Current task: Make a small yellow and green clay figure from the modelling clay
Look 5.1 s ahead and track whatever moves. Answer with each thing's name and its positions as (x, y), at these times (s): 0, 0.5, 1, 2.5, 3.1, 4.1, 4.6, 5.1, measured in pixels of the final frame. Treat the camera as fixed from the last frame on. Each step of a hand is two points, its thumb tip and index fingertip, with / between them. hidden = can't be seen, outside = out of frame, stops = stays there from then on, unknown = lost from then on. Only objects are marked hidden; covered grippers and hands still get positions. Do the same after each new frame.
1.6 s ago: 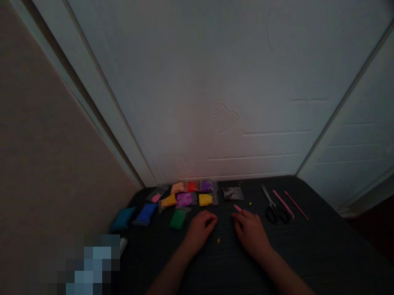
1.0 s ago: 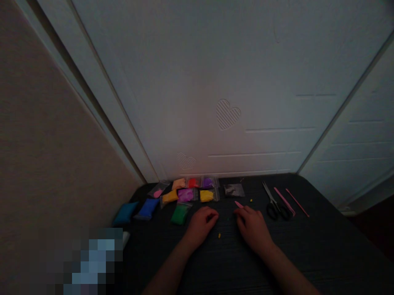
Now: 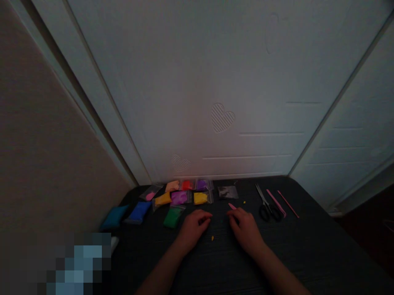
left hand: (209, 220)/(214, 217) (211, 218)/(212, 217) (210, 218)/(213, 213) (208, 215)/(209, 206) (208, 215)/(207, 204) (216, 224)/(218, 210) (207, 218)/(209, 210) (207, 218)/(210, 212)
right hand: (233, 217)/(227, 215) (233, 217)/(228, 215) (233, 218)/(228, 216) (236, 217)/(232, 217) (235, 216)/(230, 215) (222, 228)/(218, 224) (233, 232)/(230, 232) (236, 241)/(229, 235)

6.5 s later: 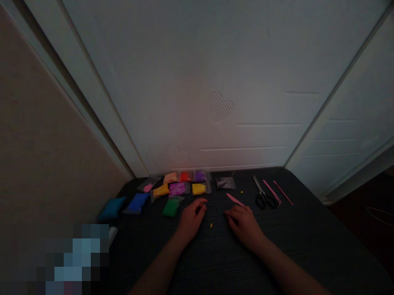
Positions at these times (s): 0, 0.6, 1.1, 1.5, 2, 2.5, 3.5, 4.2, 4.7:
left hand: (205, 207)/(207, 202) (205, 209)/(206, 209) stops
right hand: (230, 218)/(223, 215) (234, 216)/(227, 213) (238, 214)/(232, 211) (234, 219)/(227, 213) (237, 217)/(229, 212) (237, 225)/(233, 230) (234, 230)/(226, 231) (249, 214)/(248, 220) (239, 226)/(234, 229)

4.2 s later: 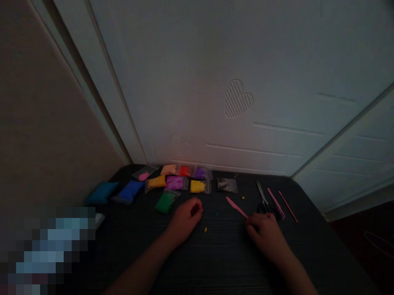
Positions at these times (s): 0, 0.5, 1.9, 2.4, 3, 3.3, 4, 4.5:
right hand: (250, 224)/(247, 230) (237, 236)/(231, 238) (236, 230)/(230, 230) (237, 229)/(230, 230) (238, 226)/(231, 225) stops

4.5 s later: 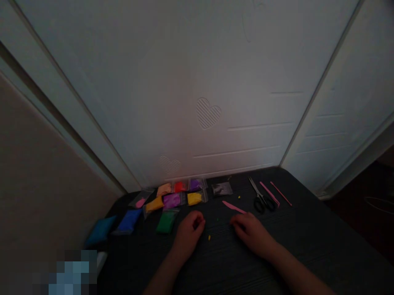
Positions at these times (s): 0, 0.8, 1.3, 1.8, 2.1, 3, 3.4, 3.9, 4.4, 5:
left hand: (204, 221)/(204, 223) (205, 220)/(205, 221) (204, 220)/(205, 221) (204, 222)/(205, 222) (201, 218)/(201, 219) (195, 213)/(193, 213) (192, 211)/(190, 210) (190, 211)/(188, 210) stops
right hand: (237, 225)/(231, 225) (233, 232)/(225, 223) (232, 236)/(223, 227) (232, 238)/(223, 228) (231, 235)/(223, 226) (234, 232)/(225, 224) (234, 231)/(225, 224) (233, 231)/(225, 224) (234, 231)/(225, 224) (232, 236)/(222, 228)

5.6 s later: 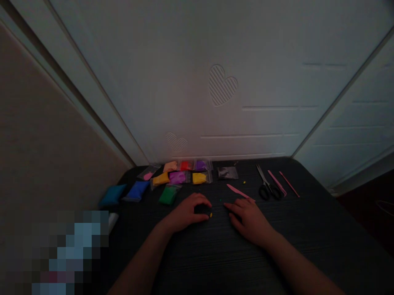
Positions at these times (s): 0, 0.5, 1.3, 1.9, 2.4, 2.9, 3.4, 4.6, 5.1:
small yellow clay piece: (211, 216) (211, 216) (215, 163) (228, 188) (233, 195) (233, 199) (234, 206) (232, 204) (230, 200)
left hand: (208, 218)/(213, 208) (209, 217)/(216, 214) (215, 168)/(216, 166) (227, 185)/(228, 181) (223, 189)/(226, 184) (220, 203)/(227, 195) (220, 207)/(224, 206) (222, 209)/(223, 199) (223, 204)/(229, 193)
right hand: (233, 216)/(225, 206) (233, 213)/(225, 205) (239, 172)/(232, 164) (232, 189)/(227, 172) (239, 193)/(235, 189) (237, 200)/(233, 191) (234, 205)/(233, 196) (234, 204)/(231, 196) (235, 202)/(231, 193)

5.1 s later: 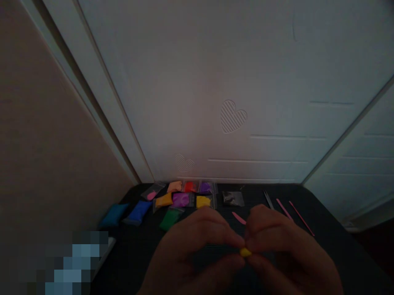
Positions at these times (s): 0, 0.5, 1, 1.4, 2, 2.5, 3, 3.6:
small yellow clay piece: (246, 252) (246, 254) (245, 260) (243, 263) (243, 259) (245, 254) (243, 250) (244, 249)
left hand: (240, 264)/(248, 253) (240, 265)/(248, 259) (236, 270)/(243, 261) (238, 278)/(240, 267) (235, 273)/(241, 262) (239, 261)/(248, 253) (238, 257)/(248, 252) (240, 259)/(241, 236)

